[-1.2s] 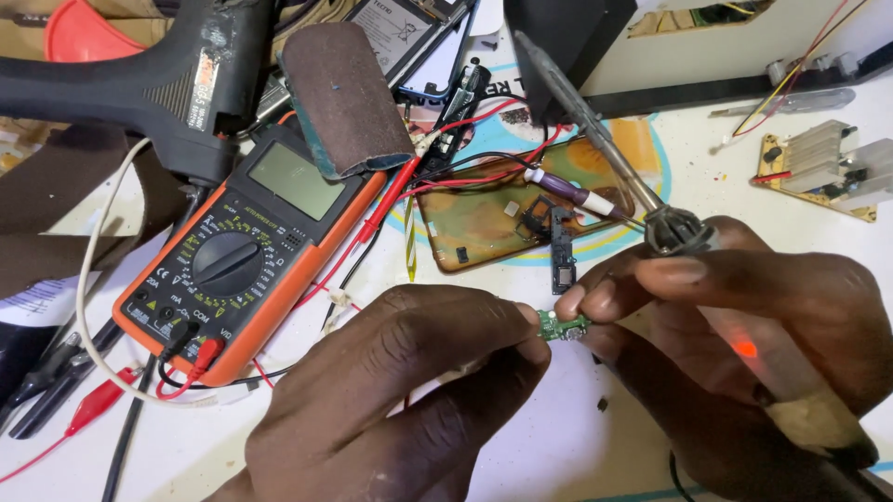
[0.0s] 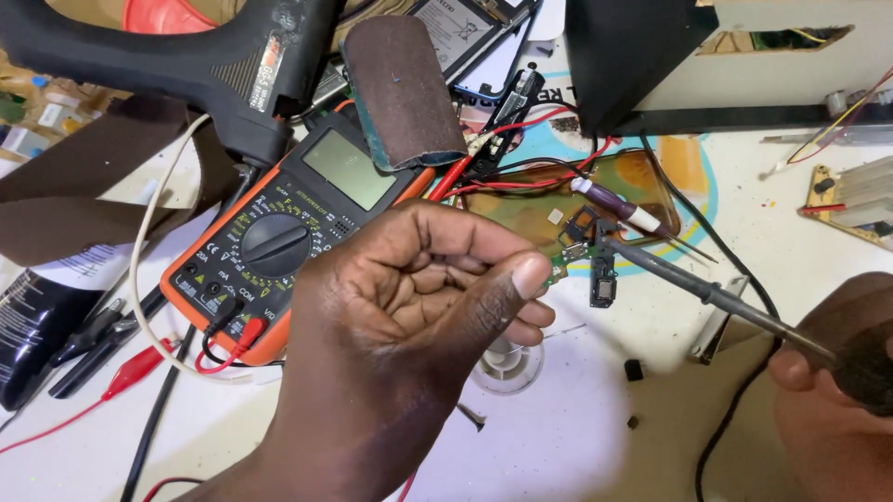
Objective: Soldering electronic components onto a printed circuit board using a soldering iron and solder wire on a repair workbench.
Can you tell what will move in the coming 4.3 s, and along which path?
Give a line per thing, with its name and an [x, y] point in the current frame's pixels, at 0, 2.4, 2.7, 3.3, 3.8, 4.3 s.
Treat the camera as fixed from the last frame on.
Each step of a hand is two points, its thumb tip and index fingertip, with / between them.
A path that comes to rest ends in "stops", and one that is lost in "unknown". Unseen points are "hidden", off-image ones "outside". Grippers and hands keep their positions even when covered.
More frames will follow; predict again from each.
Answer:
small green circuit board: [571, 257] [557, 247] [556, 250] [554, 246] stops
soldering iron: [858, 371] [804, 416] [780, 412] [752, 417] [747, 415] [745, 403]
right hand: [806, 341]/[799, 369] [795, 389]/[776, 402] [801, 386]/[835, 379] [784, 405]/[739, 386] [777, 400]/[742, 377] [756, 430]/[750, 387]

